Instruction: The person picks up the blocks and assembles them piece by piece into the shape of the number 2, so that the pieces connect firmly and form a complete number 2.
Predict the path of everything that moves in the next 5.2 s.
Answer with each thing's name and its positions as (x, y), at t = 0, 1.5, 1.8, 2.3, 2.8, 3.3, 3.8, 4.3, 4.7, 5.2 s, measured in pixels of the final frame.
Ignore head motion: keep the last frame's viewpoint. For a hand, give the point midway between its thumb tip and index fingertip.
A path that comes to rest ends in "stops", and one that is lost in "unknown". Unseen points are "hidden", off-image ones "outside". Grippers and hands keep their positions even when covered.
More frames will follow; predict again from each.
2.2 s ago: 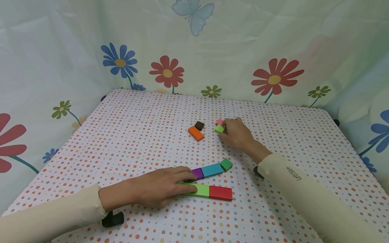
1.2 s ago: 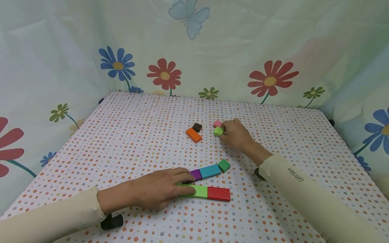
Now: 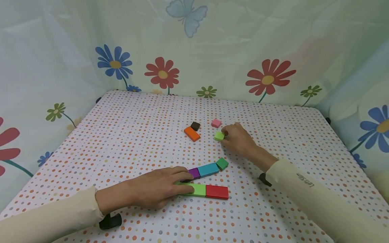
small light green square block: (219, 136) (226, 145) (227, 149) (226, 152) stops
right hand: (231, 136) (238, 145) (238, 149) (238, 153) (238, 154) (239, 156) (240, 155) (235, 145) (234, 139) (233, 135)

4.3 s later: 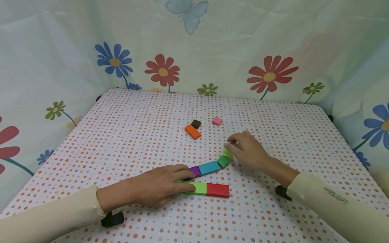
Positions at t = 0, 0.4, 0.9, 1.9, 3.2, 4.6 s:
right hand: (236, 143) (235, 137) (234, 133) (230, 122) (227, 123) (225, 127)

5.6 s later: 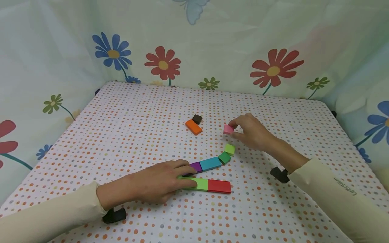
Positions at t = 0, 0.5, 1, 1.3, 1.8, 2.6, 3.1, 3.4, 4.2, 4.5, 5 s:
small pink square block: (229, 129) (230, 135) (230, 140) (230, 140) (230, 140) hidden hidden hidden hidden hidden hidden
right hand: (238, 131) (241, 136) (240, 141) (239, 141) (240, 141) (226, 133) (216, 135) (209, 134) (205, 133) (205, 132) (212, 133)

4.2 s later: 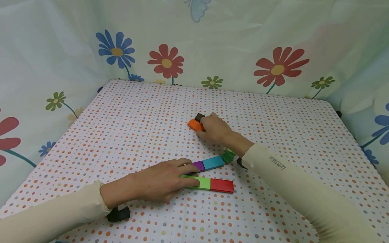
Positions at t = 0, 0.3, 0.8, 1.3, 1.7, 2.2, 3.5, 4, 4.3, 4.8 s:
orange rectangular block: (196, 126) (196, 127) (202, 130) (211, 129) (215, 132) stops
right hand: (208, 132) (208, 131) (215, 132) (224, 131) (228, 134) (229, 135) (224, 127) (217, 119) (213, 117) (211, 118)

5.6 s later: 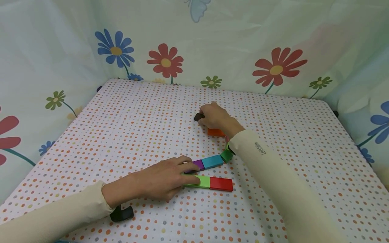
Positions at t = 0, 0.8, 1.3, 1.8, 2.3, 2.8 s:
small dark brown square block: (199, 117) (200, 121) (198, 126) (199, 132) stops
right hand: (208, 119) (209, 122) (208, 127) (209, 131) (210, 132) (212, 128)

